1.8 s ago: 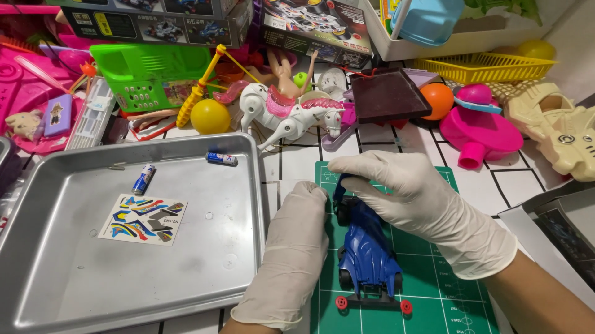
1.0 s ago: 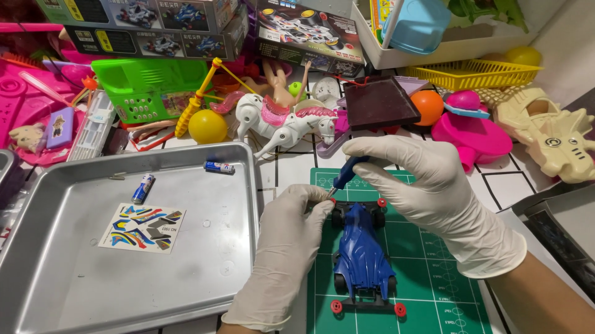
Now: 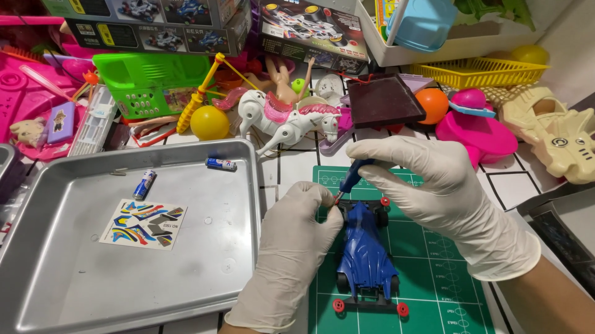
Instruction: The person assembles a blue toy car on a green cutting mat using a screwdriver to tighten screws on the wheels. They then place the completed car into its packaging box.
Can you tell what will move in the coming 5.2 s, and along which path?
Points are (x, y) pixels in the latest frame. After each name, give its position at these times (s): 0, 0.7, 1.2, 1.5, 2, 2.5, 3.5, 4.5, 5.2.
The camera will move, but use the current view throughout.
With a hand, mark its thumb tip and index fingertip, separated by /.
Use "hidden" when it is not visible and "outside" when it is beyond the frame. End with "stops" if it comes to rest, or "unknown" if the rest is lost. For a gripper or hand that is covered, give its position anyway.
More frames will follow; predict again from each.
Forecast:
blue-handled screwdriver: (351, 177) (343, 193) (336, 207) (344, 193) (346, 191) (352, 182) (345, 182) stops
left hand: (337, 210)/(331, 205) (336, 217)/(325, 215) (334, 218)/(324, 217) (331, 216)/(324, 217) (335, 212)/(328, 208) (337, 211)/(332, 208) (350, 222)/(325, 181) (346, 220)/(328, 182) (343, 218)/(332, 190)
right hand: (362, 167)/(355, 150) (354, 185)/(344, 169) (348, 201)/(331, 188) (355, 187)/(344, 174) (357, 183)/(347, 171) (363, 174)/(353, 156) (355, 175)/(346, 157) (352, 176)/(342, 157) (352, 177)/(338, 158)

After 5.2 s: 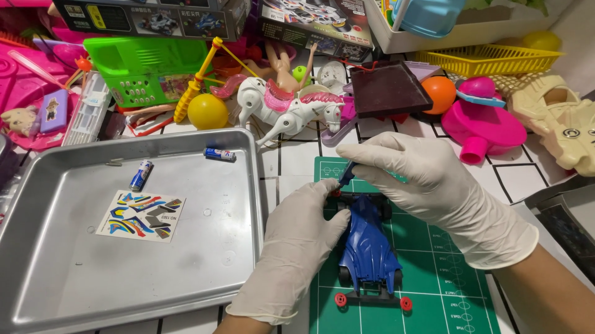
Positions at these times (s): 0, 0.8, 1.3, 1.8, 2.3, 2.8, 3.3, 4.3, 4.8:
blue-handled screwdriver: (347, 175) (346, 175) (346, 179) (350, 179) (350, 185) (348, 192) hidden hidden hidden
left hand: (347, 210)/(335, 181) (348, 211)/(335, 182) (347, 212)/(336, 182) (345, 217)/(339, 185) (346, 218)/(341, 186) (346, 222)/(344, 189) (344, 222)/(344, 194) (347, 224)/(346, 198) (346, 224)/(346, 199)
right hand: (358, 169)/(344, 149) (359, 167)/(342, 149) (358, 175)/(342, 156) (369, 176)/(346, 156) (352, 187)/(352, 169) (353, 193)/(336, 182) (352, 194)/(329, 184) (350, 196)/(335, 189) (353, 196)/(338, 189)

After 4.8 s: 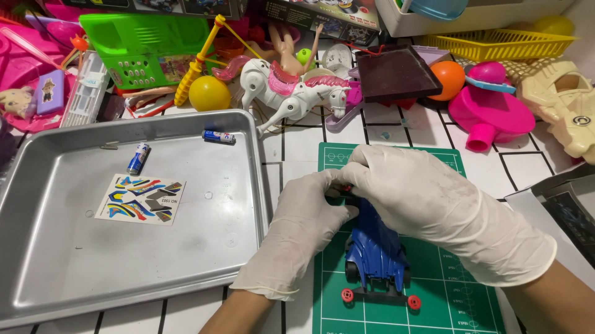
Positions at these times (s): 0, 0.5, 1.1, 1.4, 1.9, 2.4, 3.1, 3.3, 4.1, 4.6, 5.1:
blue-handled screwdriver: hidden hidden hidden hidden hidden (361, 182) (365, 183) (370, 181) (392, 172) (403, 168) (397, 163)
left hand: (353, 213)/(353, 187) (352, 213)/(357, 190) (353, 214)/(351, 183) (354, 215)/(356, 184) (354, 216)/(352, 186) (355, 216)/(358, 189) (355, 212)/(358, 186) (357, 215)/(357, 187) (365, 206)/(345, 163) (347, 163)/(347, 161) (354, 169)/(359, 162)
right hand: (360, 184)/(345, 177) (347, 184)/(364, 174) (360, 191)/(342, 172) (350, 186)/(366, 180) (356, 184)/(342, 173) (348, 185)/(359, 169) (354, 198)/(356, 172) (357, 186)/(372, 180) (380, 178)/(371, 174) (385, 177)/(377, 172) (374, 173)/(364, 162)

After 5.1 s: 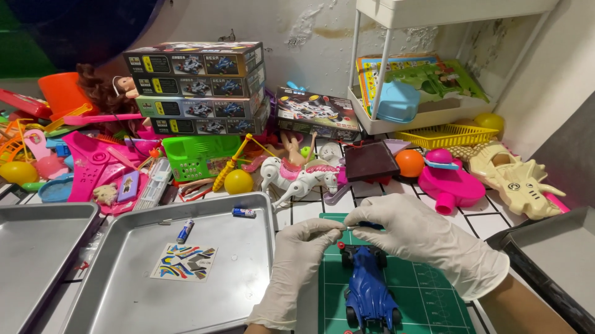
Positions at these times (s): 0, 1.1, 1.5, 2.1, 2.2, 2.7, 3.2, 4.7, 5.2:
blue-handled screwdriver: (369, 225) (369, 227) (390, 209) (375, 220) (377, 221) (371, 216) (392, 236) hidden hidden
left hand: (341, 233)/(344, 227) (335, 227)/(339, 221) (327, 229)/(323, 219) (328, 228)/(330, 223) (328, 228)/(328, 222) (331, 232)/(329, 221) (355, 254)/(362, 239) (137, 295)/(138, 290) (140, 289)/(138, 289)
right hand: (354, 233)/(346, 226) (357, 232)/(326, 203) (368, 221)/(359, 210) (355, 232)/(343, 224) (351, 229)/(341, 223) (343, 222)/(332, 224) (363, 251)/(355, 252) unknown

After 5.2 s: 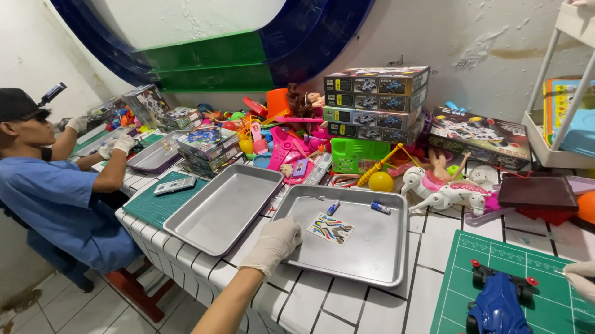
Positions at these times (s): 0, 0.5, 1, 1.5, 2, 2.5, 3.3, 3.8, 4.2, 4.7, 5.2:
blue toy car: (499, 306) (499, 306) (499, 306) (499, 306) (499, 306) (499, 306) (499, 306) (499, 306) (514, 297) stops
blue-handled screwdriver: hidden (587, 287) (575, 295) (576, 292) (570, 293) (564, 295) (545, 295) (559, 294) (564, 273) (587, 262) (573, 270)
left hand: (299, 240)/(298, 240) (377, 236)/(374, 234) (504, 266)/(498, 257) (502, 277)/(513, 269) (509, 282)/(510, 257) (509, 285)/(508, 268) (492, 289)/(496, 277) (504, 276)/(510, 262) (504, 268)/(511, 243) (513, 276)/(514, 257) (507, 288)/(523, 282)

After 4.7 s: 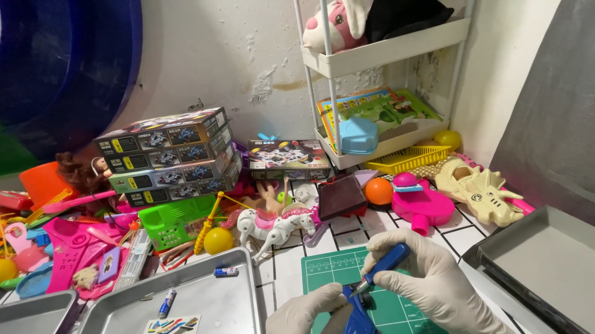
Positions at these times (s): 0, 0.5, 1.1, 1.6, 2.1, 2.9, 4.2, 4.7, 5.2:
blue toy car: (357, 318) (356, 317) (346, 302) (352, 309) (352, 305) (353, 325) outside outside outside
blue-handled screwdriver: (387, 263) (382, 274) (372, 297) (363, 293) (363, 287) (374, 276) (377, 281) (386, 279) outside
left hand: (349, 303)/(342, 285) (351, 316)/(359, 302) (343, 284)/(347, 288) (352, 324)/(357, 278) (353, 315)/(354, 285) outside/(356, 281) (362, 317)/(351, 282) outside/(365, 299) outside
right hand: (373, 274)/(370, 250) (366, 288)/(365, 272) (360, 303)/(348, 285) (362, 304)/(350, 272) (361, 297)/(351, 266) (370, 290)/(363, 254) (373, 294)/(368, 257) (382, 293)/(374, 251) outside/(391, 324)

